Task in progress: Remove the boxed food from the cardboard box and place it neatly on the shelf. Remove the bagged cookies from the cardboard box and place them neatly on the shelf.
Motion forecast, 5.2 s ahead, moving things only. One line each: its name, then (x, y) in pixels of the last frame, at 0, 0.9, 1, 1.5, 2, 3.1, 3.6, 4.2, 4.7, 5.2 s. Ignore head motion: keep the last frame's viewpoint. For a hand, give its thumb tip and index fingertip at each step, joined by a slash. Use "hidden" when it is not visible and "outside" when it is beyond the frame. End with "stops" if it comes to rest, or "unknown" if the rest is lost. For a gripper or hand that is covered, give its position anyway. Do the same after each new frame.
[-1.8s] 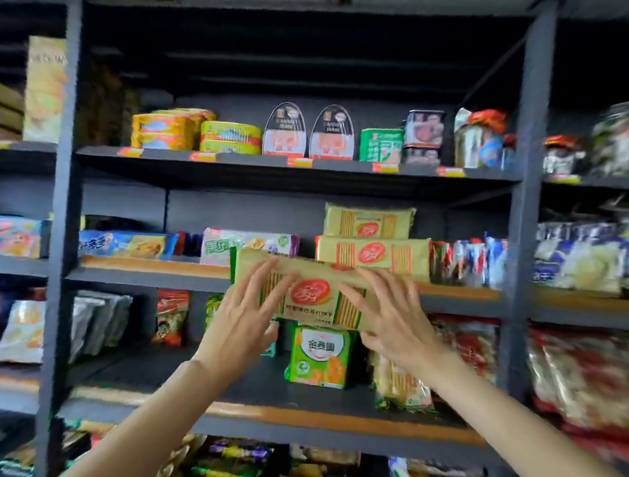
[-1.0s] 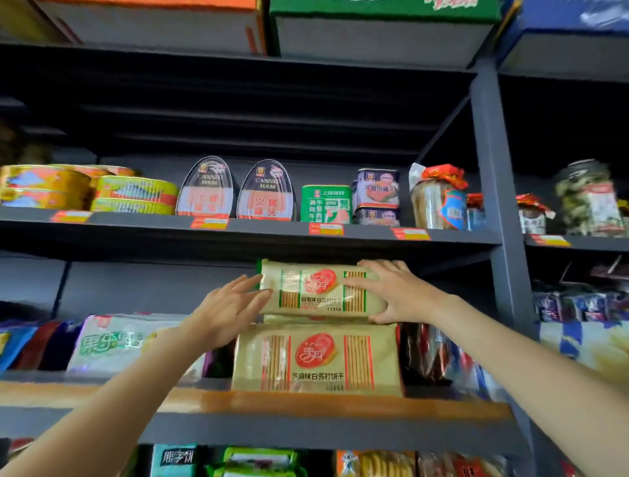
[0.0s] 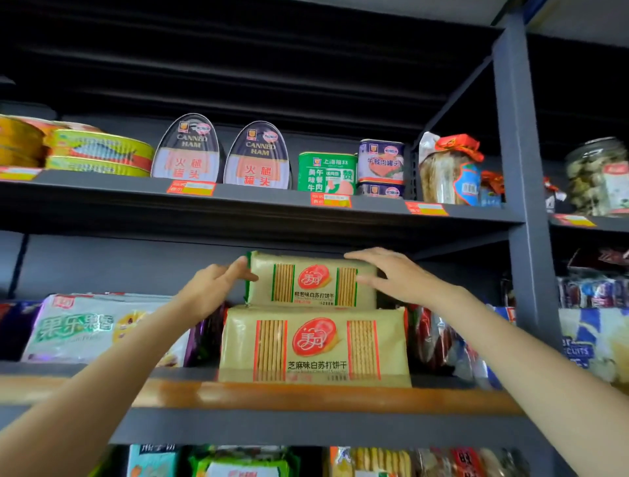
left hand: (247, 256)/(264, 279) (211, 301)/(226, 300) (247, 280)/(249, 294) (274, 277)/(280, 270) (265, 302)/(283, 256) (236, 275)/(246, 248) unknown
right hand: (356, 276)/(343, 254) (313, 294)/(312, 289) (318, 290)/(316, 283) (326, 283)/(323, 251) (364, 306)/(344, 261) (341, 279)/(325, 265) unknown

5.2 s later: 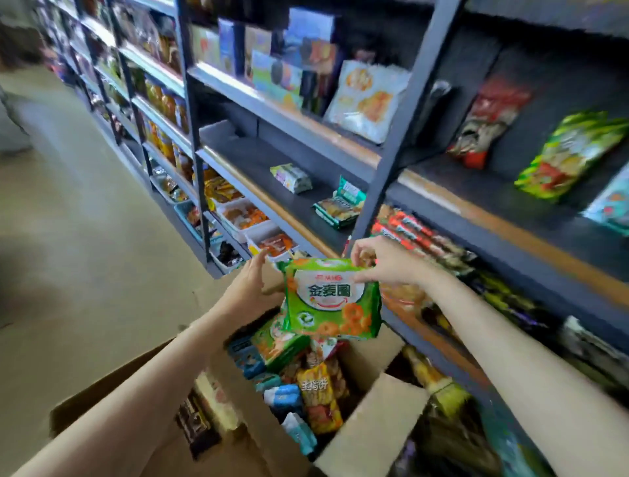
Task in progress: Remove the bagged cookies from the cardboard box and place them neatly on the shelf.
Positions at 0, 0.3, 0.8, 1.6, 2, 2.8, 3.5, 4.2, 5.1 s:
green ring biscuit bag: (331, 298) (498, 348) outside outside outside stops
white strawberry cookie pack: (313, 322) (313, 322) (313, 322) (313, 322) (313, 322) (304, 315) (353, 288) outside outside
left hand: (284, 294)/(270, 249) (474, 344)/(469, 282) outside outside (368, 353)/(359, 327) (242, 339)/(245, 327) (323, 338)/(345, 251) (595, 220)/outside outside
right hand: (350, 282)/(356, 270) (628, 378)/outside outside outside (469, 363)/(455, 340) (326, 330)/(323, 324) (382, 261)/(394, 258) outside outside

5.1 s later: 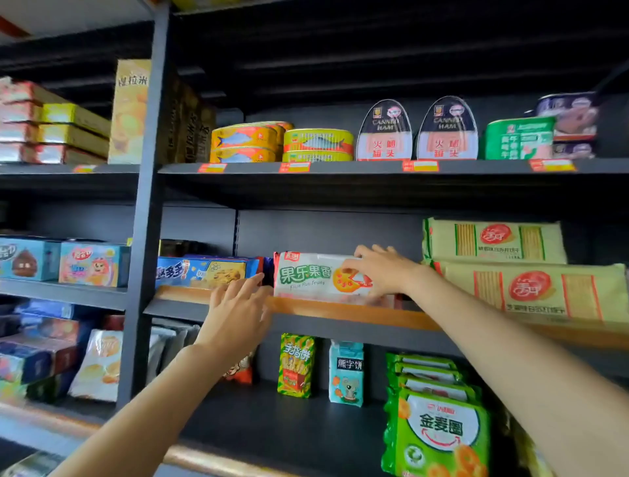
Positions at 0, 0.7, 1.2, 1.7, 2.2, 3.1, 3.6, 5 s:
orange-yellow finger biscuit bag: outside outside outside outside outside (268, 388) (285, 372) hidden
left hand: (264, 316)/(261, 311) outside unknown
right hand: (352, 301)/(342, 267) outside outside outside outside (275, 385)/(279, 353) (291, 374)/(314, 351) outside

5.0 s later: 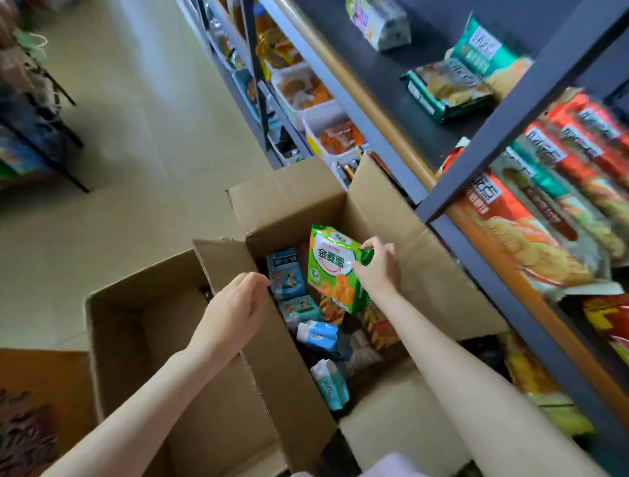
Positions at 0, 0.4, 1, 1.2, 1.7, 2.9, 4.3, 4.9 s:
green ring biscuit bag: (337, 268) (528, 224) hidden hidden hidden hidden hidden hidden
left hand: (256, 294)/(267, 284) (453, 283)/(417, 229) unknown
right hand: (355, 259)/(362, 249) outside unknown

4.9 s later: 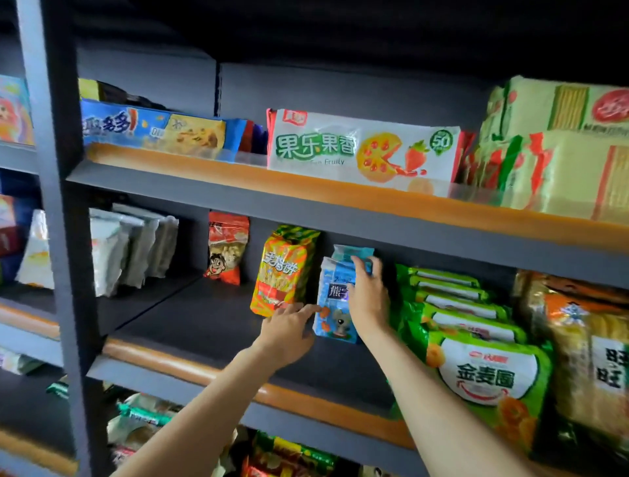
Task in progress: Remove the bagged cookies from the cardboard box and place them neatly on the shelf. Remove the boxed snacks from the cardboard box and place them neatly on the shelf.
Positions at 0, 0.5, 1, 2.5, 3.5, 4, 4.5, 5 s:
blue bear biscuit bag: (340, 300) (346, 284) hidden (346, 293) stops
brown striped finger biscuit bag: outside outside outside (154, 423) (267, 289) (273, 274) hidden hidden
left hand: (309, 331)/(320, 300) (299, 321)/(304, 296) outside outside/(135, 431) (159, 359)/(164, 331) (50, 445)/(54, 411) outside outside
right hand: (356, 283)/(355, 254) (319, 314)/(312, 295) outside (128, 460)/(173, 369) (272, 293)/(290, 249) (225, 310)/(223, 287) outside outside

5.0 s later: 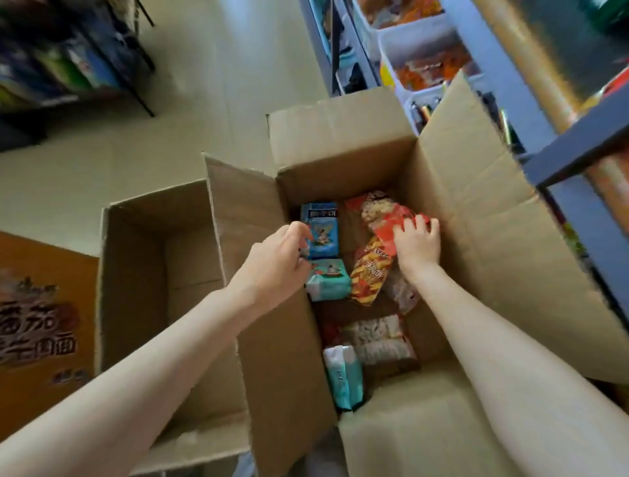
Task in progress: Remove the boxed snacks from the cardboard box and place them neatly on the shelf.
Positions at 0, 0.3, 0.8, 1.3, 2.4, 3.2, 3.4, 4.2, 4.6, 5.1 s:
red mini bun snack bag: (401, 232) (402, 219) hidden hidden hidden hidden hidden hidden hidden hidden
left hand: (298, 258)/(306, 233) (307, 245)/(316, 219) unknown
right hand: (407, 233)/(400, 221) (438, 209)/(424, 209) unknown

